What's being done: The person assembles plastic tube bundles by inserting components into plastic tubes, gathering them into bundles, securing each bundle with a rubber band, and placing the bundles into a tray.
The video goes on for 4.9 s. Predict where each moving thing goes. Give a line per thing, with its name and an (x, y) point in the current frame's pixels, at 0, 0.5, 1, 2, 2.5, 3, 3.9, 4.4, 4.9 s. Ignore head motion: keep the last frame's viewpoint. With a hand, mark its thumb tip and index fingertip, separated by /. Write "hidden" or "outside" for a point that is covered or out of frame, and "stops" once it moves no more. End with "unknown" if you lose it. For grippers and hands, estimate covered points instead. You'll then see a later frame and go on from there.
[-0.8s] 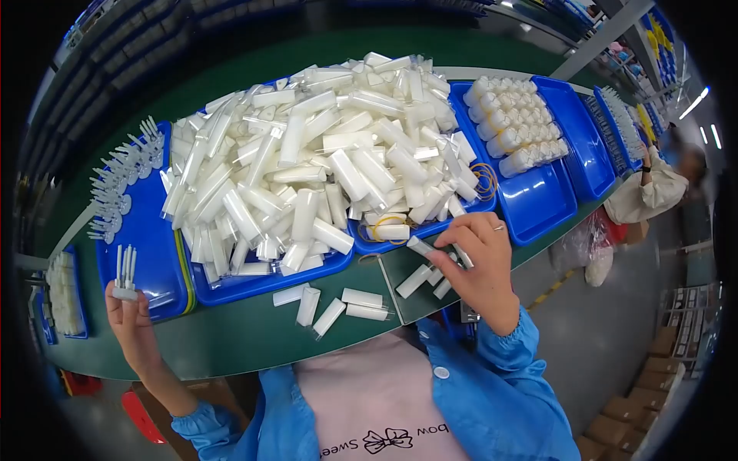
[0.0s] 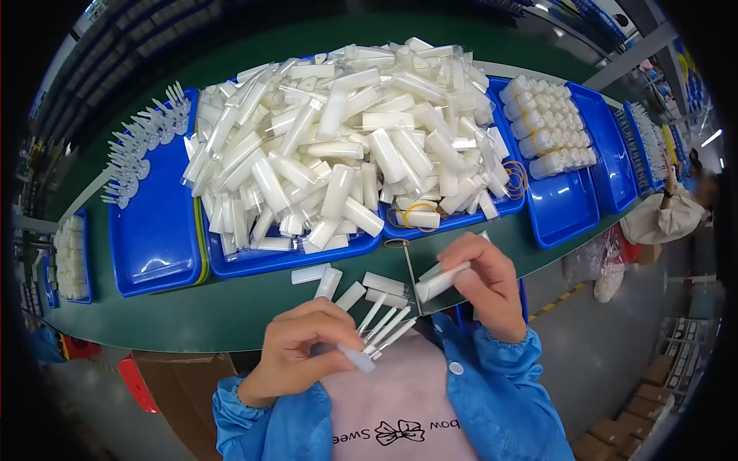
white pronged plastic insert: (374, 340) (380, 339) (385, 326) (394, 322) (393, 321) (391, 319) (365, 308) (412, 342) (411, 342)
white-filled clear plastic tube: (443, 282) (436, 298) (409, 318) (418, 319) (413, 325) (399, 313) (376, 291) (418, 323) (416, 320)
white-filled clear plastic tube: hidden hidden hidden (452, 274) (446, 279) (417, 316) (388, 294) (437, 336) (435, 336)
white-filled clear plastic tube: (485, 239) (485, 239) (485, 239) (485, 239) (485, 239) (485, 239) (519, 239) (471, 286) (463, 288)
left hand: (358, 364)/(358, 342) (365, 361)/(370, 342) (380, 350)/(378, 326) (375, 350)/(394, 347) (371, 355)/(394, 348) (380, 327)/(384, 301) (354, 328)/(360, 312) (387, 359)/(410, 360) (383, 361)/(408, 358)
right hand: (458, 276)/(445, 268) (445, 288)/(435, 281) (422, 316)/(416, 301) (471, 250)/(467, 237) (463, 253)/(458, 240) (432, 299)/(436, 281) (527, 250)/(523, 244) (496, 278)/(494, 244) (488, 272)/(478, 251)

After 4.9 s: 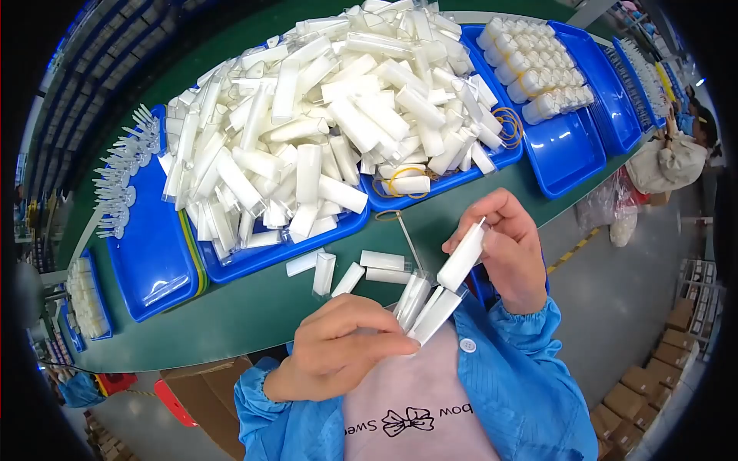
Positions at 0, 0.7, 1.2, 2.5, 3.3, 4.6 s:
white pronged plastic insert: (409, 325) (390, 314) (363, 301) (407, 321) (322, 304) (303, 321)
white-filled clear plastic tube: (413, 300) (393, 273) (349, 259) hidden hidden hidden
white-filled clear plastic tube: (436, 316) (427, 287) (368, 264) hidden hidden hidden
white-filled clear plastic tube: (461, 257) (414, 278) (380, 267) (398, 291) hidden hidden
white-filled clear plastic tube: (464, 225) (464, 225) (464, 225) (426, 302) hidden hidden
tan rubber band: (387, 216) (387, 216) (387, 216) (387, 216) (384, 216) (386, 330)
left hand: (383, 348)/(407, 344) (374, 321)/(381, 302) (350, 309)/(358, 294) (395, 351)/(415, 341) (369, 322)/(362, 257) (283, 330)/(336, 303)
right hand: (488, 235)/(473, 212) (466, 259)/(466, 218) (468, 221)/(485, 206) (427, 280)/(430, 260) (394, 220)/(395, 212) (466, 344)/(440, 338)

